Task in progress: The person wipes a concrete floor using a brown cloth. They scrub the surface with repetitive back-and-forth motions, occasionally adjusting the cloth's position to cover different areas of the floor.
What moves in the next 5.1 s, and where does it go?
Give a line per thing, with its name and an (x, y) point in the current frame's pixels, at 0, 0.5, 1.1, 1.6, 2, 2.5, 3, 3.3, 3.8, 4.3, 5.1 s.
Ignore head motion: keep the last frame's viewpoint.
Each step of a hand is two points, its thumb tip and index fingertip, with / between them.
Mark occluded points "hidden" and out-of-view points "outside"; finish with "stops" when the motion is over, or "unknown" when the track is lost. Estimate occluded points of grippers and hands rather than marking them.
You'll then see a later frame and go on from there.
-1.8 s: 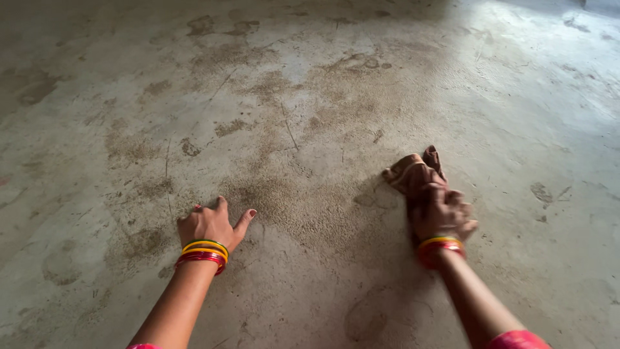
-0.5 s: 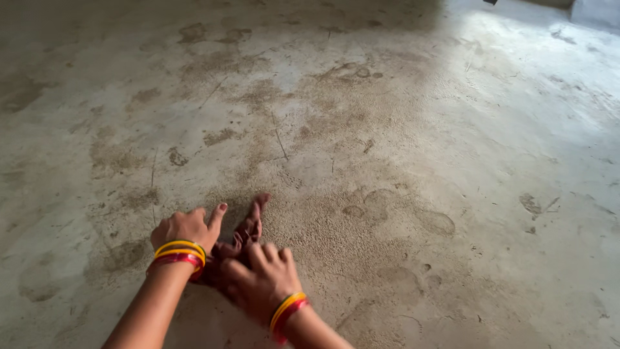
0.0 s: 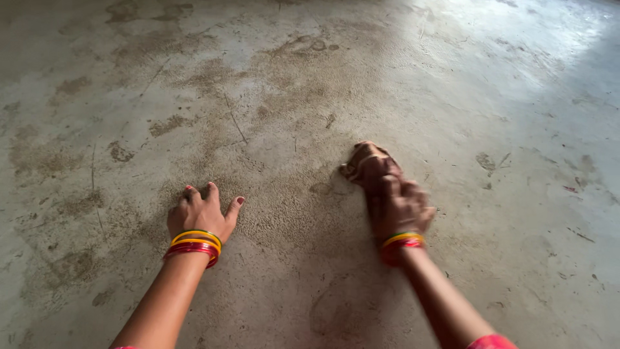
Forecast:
brown cloth: (378, 180) (229, 202) (358, 186) (315, 218) (546, 213) (358, 277) (549, 227) (470, 247) (470, 247) (470, 247) (489, 245)
left hand: (239, 200)/(209, 183) (218, 187)/(199, 195) (326, 155)/(300, 165) (315, 165)/(275, 155) (314, 178)/(274, 159) (410, 207)/(382, 180) (439, 247)/(411, 203) (439, 243)/(402, 209) (436, 257)/(407, 204) (428, 263)/(414, 205) (400, 270)/(415, 205)
right hand: (380, 196)/(392, 174) (234, 222)/(227, 195) (353, 211)/(361, 190) (318, 241)/(306, 217) (518, 230)/(541, 215) (367, 299)/(346, 266) (527, 248)/(551, 221) (457, 224)/(476, 208) outside (611, 203)/outside (457, 252)/(461, 232)

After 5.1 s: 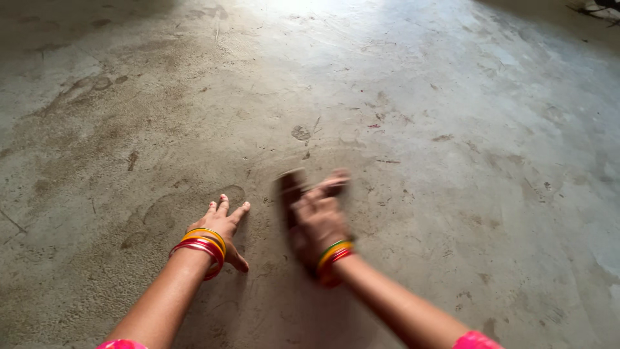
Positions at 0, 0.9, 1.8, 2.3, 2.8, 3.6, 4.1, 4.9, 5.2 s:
brown cloth: (305, 213) (276, 246) (285, 229) (398, 213) (420, 192) (260, 217) (319, 222) (430, 208) (274, 284)
left hand: (245, 275)/(245, 204) (242, 274)/(244, 202) (241, 272)/(243, 201) (243, 276)/(245, 202) (243, 277)/(244, 203) (196, 198)/(186, 185) (202, 228)/(178, 204) (232, 238)/(195, 199) (235, 242)/(195, 197)
right hand: (308, 224)/(303, 205) (277, 253)/(270, 238) (297, 239)/(288, 228) (393, 219)/(399, 201) (430, 198)/(435, 185) (279, 203)/(284, 191) (319, 221)/(322, 212) (429, 213)/(437, 200) (276, 298)/(272, 281)

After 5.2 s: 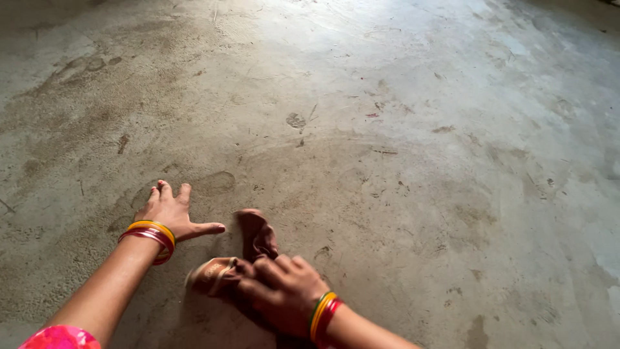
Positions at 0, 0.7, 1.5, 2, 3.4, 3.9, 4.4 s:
brown cloth: (252, 273) (465, 226) (519, 242) (349, 245) (480, 221) (215, 184) (137, 272)
left hand: (224, 230)/(184, 184) (299, 253)/(279, 185) (301, 251)/(276, 186) (223, 304)/(174, 235) (221, 292)/(188, 210) (162, 276)/(90, 227) outside
right hand: (260, 288)/(256, 270) (455, 225)/(463, 211) (501, 251)/(507, 234) (355, 253)/(356, 232) (423, 179)/(430, 170) (208, 198)/(199, 186) (159, 279)/(138, 258)

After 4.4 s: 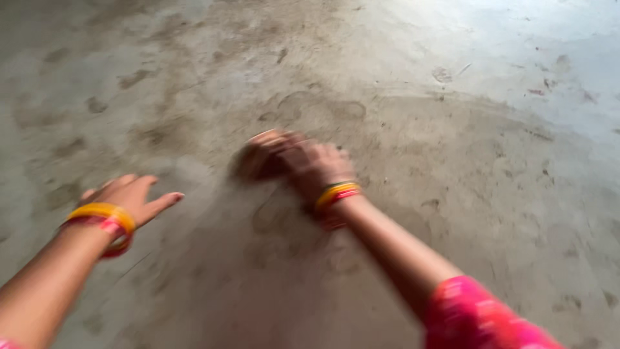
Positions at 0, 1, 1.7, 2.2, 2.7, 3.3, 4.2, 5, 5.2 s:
brown cloth: (286, 163) (92, 319) (354, 204) (0, 325) (342, 205) outside (97, 288) (317, 204) (205, 185)
left hand: (176, 197)/(150, 180) (33, 265)/(38, 258) (79, 321)/(63, 269) outside/(2, 225) (59, 331)/(44, 293) (42, 290)/(41, 278) (47, 295)/(61, 280) (65, 316)/(34, 284) (58, 318)/(27, 285)
right hand: (299, 176)/(289, 154) outside/(71, 335) (292, 180)/(289, 147) (10, 348)/outside (331, 212)/(343, 197) outside (86, 320)/(68, 300) (257, 160)/(258, 119) (168, 179)/(162, 140)

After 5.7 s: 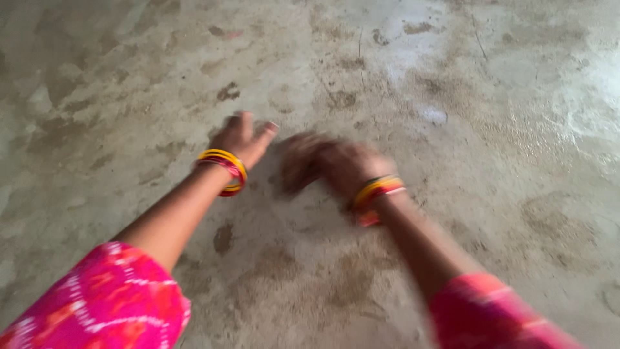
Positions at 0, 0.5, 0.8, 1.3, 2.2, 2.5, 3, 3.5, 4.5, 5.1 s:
brown cloth: (320, 167) outside (371, 202) (569, 217) (465, 174) (550, 209) (354, 185) (585, 187) (494, 159) (227, 237)
left hand: (272, 128)/(246, 115) (324, 172)/(303, 140) (317, 155)/(296, 139) (311, 159)/(278, 162) (308, 157)/(273, 168) (299, 164)/(278, 157) (287, 174)/(275, 157) (282, 177)/(278, 161) (260, 148)/(247, 160) (269, 162)/(258, 161)
right hand: (338, 176)/(330, 154) outside (368, 232)/(370, 206) (545, 235)/(559, 217) (466, 194)/(462, 175) (527, 226)/(541, 207) (376, 208)/(368, 182) (566, 202)/(583, 185) (481, 167)/(486, 154) (244, 253)/(242, 233)

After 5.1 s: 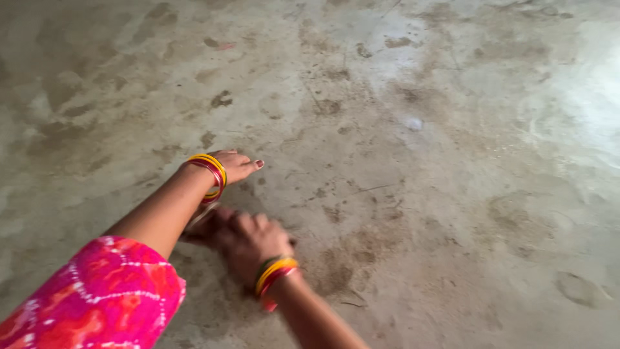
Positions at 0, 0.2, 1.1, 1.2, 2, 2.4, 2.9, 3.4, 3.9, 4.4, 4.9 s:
brown cloth: (223, 231) (361, 182) (362, 195) (484, 185) (397, 169) (491, 204) (353, 189) (414, 180) (420, 156) (516, 194) (359, 182)
left hand: (264, 165)/(253, 164) (276, 167)/(266, 161) (286, 166)/(276, 163) (286, 165)/(277, 162) (282, 170)/(272, 163) (279, 180)/(270, 161) (273, 174)/(270, 162) (278, 173)/(274, 164) (277, 170)/(267, 161) (307, 170)/(297, 152) (298, 169)/(292, 153)
right hand: (239, 246)/(237, 228) (371, 199)/(367, 185) (374, 212)/(377, 203) (477, 200)/(484, 185) (404, 185)/(408, 171) (485, 218)/(490, 197) (366, 201)/(363, 192) (412, 205)/(417, 184) (429, 166)/(434, 155) (499, 198)/(511, 187) (369, 204)/(367, 193)

